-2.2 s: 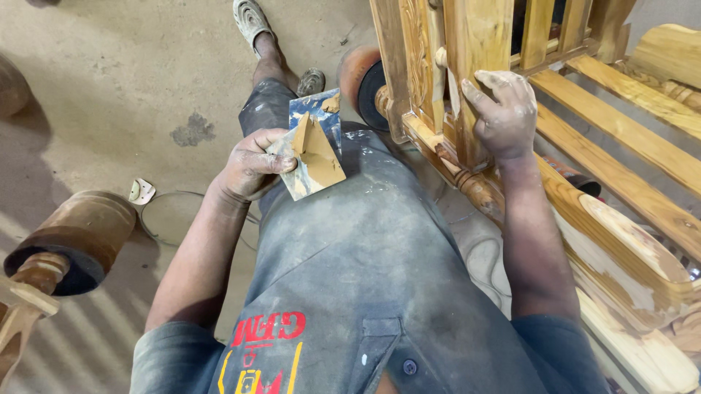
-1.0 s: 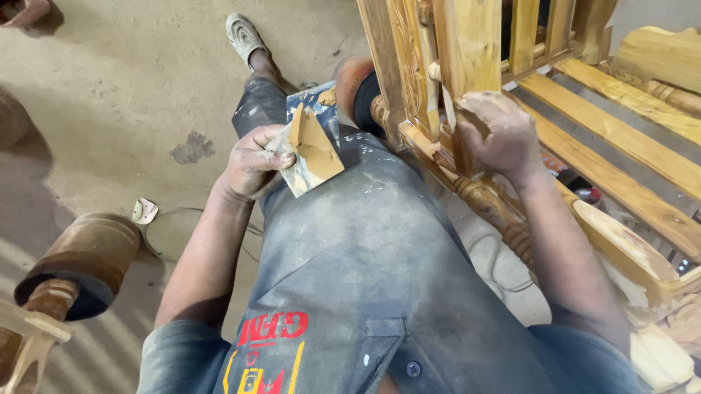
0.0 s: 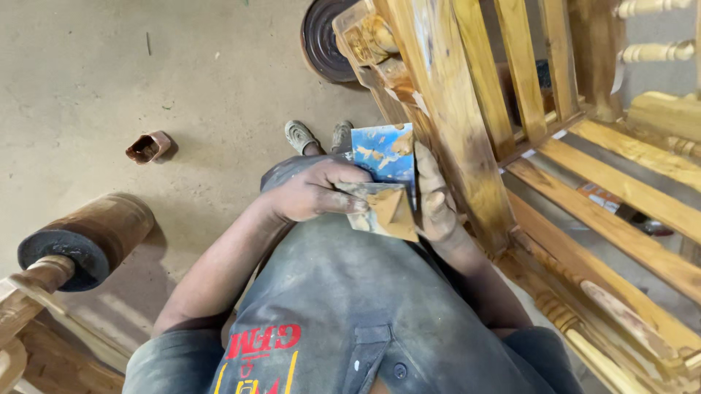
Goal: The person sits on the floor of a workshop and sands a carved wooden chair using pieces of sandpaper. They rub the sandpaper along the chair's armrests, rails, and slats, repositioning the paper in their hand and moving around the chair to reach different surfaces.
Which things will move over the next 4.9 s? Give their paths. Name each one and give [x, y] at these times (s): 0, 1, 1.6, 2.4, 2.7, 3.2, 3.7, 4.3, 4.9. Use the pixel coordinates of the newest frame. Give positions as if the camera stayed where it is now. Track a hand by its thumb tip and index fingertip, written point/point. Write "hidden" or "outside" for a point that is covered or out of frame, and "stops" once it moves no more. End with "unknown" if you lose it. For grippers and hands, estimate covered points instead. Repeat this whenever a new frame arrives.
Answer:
metal plate with tan wood filler: [380, 210] [416, 113] [322, 76] [313, 80] [312, 84] [304, 81] [263, 44] outside outside
blue metal scraper: [383, 155] [380, 62] outside [436, 16] [460, 70] [451, 67] outside [450, 51] outside
left hand: [359, 213]/[367, 210] [398, 118]/[410, 111] [310, 94]/[312, 77] [305, 94]/[305, 79] [303, 98]/[301, 80] [297, 97]/[294, 75] [254, 58]/[255, 37] outside outside
right hand: [438, 192]/[404, 138] [426, 22]/[382, 40] outside [450, 8]/outside [471, 78]/[440, 75] [459, 45]/[435, 51] [460, 15]/[438, 5] [451, 63]/[431, 40] outside

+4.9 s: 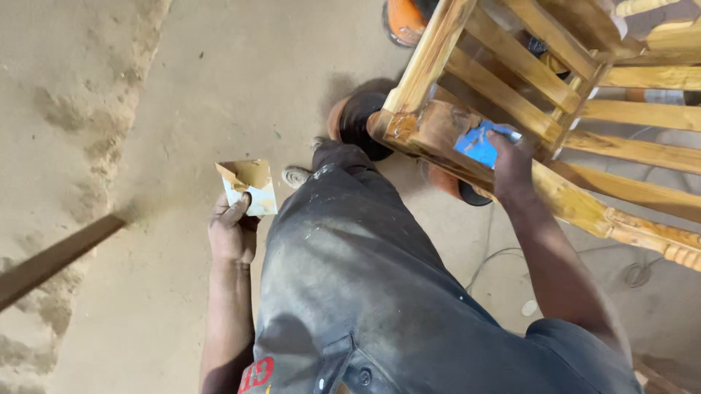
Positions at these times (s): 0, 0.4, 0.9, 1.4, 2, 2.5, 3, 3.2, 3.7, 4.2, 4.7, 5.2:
metal plate with tan wood filler: [248, 187] [320, 135] outside outside outside outside outside outside outside [584, 20] [625, 38] outside
blue metal scraper: [485, 143] [380, 82] outside outside outside outside outside outside outside [660, 12] [652, 46] [663, 24]
left hand: [245, 196]/[246, 184] [299, 137]/[313, 126] outside outside outside outside outside outside outside [603, 20]/[607, 8] [632, 25]/[631, 32] outside
right hand: [489, 133]/[486, 127] [390, 94]/[387, 78] outside outside outside [440, 111]/[461, 119] [422, 93]/[439, 103] [426, 102]/[436, 107] [462, 96]/[467, 96] [453, 97]/[459, 101] [494, 46]/[488, 45] [674, 40]/[665, 56]

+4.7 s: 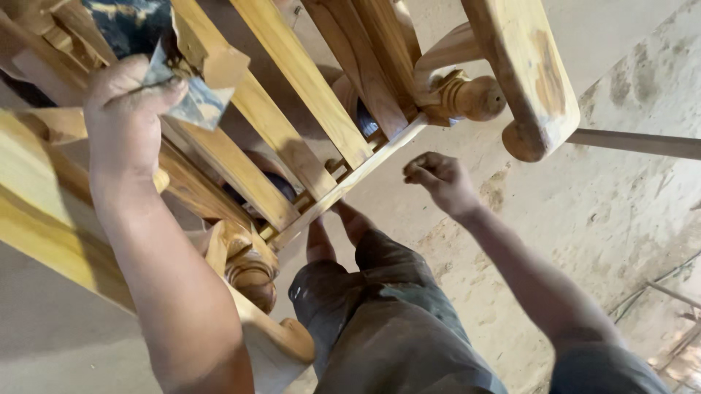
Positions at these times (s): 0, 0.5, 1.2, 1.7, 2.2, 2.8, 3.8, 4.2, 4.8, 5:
metal plate with tan wood filler: [197, 77] [226, 182] [288, 193] [294, 182] [275, 160] [277, 159] [280, 157] [278, 154] stops
blue metal scraper: [129, 24] [265, 98] [310, 123] [332, 113] [424, 112] [448, 62] [457, 75] [462, 76] [439, 23] outside
left hand: [178, 96]/[186, 83] [197, 165]/[228, 141] [251, 180]/[286, 168] [277, 179]/[298, 176] [262, 160]/[274, 155] [263, 159]/[271, 150] [264, 159]/[275, 147] [262, 153]/[271, 145] [262, 151]/[268, 141] [260, 148]/[267, 137]
right hand: [413, 164]/[406, 167] [304, 61]/[257, 18] [342, 153]/[316, 78] [335, 127]/[334, 105] [429, 118]/[442, 112] [426, 68]/[449, 47] [428, 79]/[457, 58] [428, 87]/[454, 61] [415, 51]/[440, 23] [407, 7]/outside

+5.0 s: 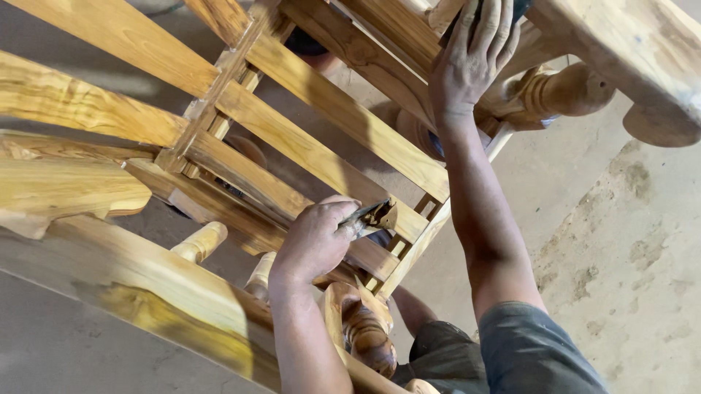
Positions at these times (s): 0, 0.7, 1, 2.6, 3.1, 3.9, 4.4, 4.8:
metal plate with tan wood filler: [372, 218] [374, 212] [379, 212] [377, 205] [379, 205] [381, 204] stops
blue metal scraper: [487, 13] outside [526, 1] outside [551, 1] [553, 23] [554, 35] outside
right hand: [464, 30]/outside [479, 31]/outside [490, 46]/[496, 7] outside outside outside [552, 41]/[573, 0] [504, 3]/outside

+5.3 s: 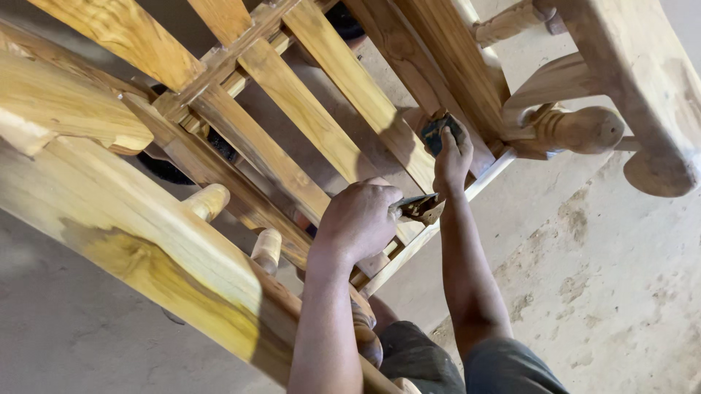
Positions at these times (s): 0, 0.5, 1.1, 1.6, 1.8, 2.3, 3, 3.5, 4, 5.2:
metal plate with tan wood filler: [417, 208] [427, 218] [478, 315] [493, 251] [511, 242] [505, 208] [495, 203] [496, 200] stops
blue metal scraper: [440, 134] [426, 164] [492, 254] [475, 208] [485, 205] [472, 177] [462, 170] stops
left hand: [395, 208]/[394, 209] [401, 217]/[417, 199] [436, 285]/[467, 292] [469, 251]/[472, 242] [486, 248]/[478, 243] [482, 219]/[475, 217] [471, 215]/[467, 202] [470, 214]/[465, 210] [468, 216]/[464, 201] [467, 222]/[465, 212]
right hand: [449, 127]/[446, 115] [431, 171]/[433, 147] [543, 286]/[521, 244] [531, 167]/[522, 166] [472, 133]/[472, 134] [463, 89]/[477, 53] [471, 94]/[487, 46] [480, 82]/[504, 49] [458, 57]/[481, 45] [434, 63]/[459, 30]

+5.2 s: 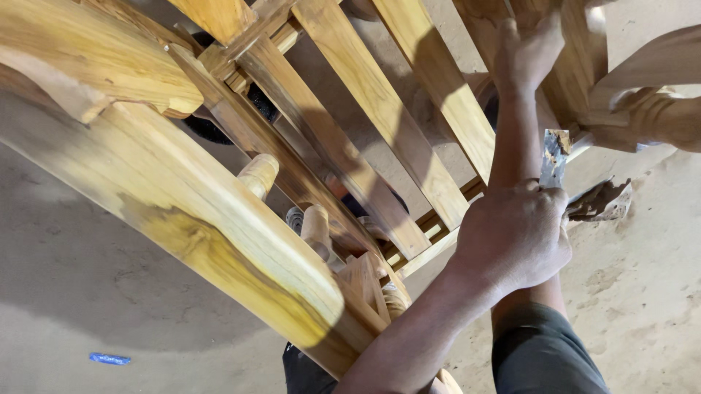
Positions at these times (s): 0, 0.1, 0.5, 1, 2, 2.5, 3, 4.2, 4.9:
metal plate with tan wood filler: [598, 202] [599, 202] [606, 201] [603, 201] [580, 208] [531, 291] [551, 332] [449, 282] [535, 188]
blue metal scraper: [555, 159] [555, 157] [559, 155] [558, 155] [546, 163] [568, 236] [581, 279] [501, 258] [569, 122]
left hand: [553, 226]/[549, 213] [554, 224]/[550, 213] [559, 229]/[557, 212] [557, 227]/[556, 213] [559, 215]/[541, 214] [515, 265]/[523, 265] [529, 314]/[537, 314] [440, 255]/[458, 270] [504, 165]/[518, 174]
right hand: [521, 24]/outside [513, 29]/outside [540, 39]/[538, 50] [549, 35]/[575, 17] [592, 89]/[609, 62] [632, 252]/[577, 210] [635, 293]/[600, 262] [540, 318]/[522, 277] [592, 184]/[584, 185]

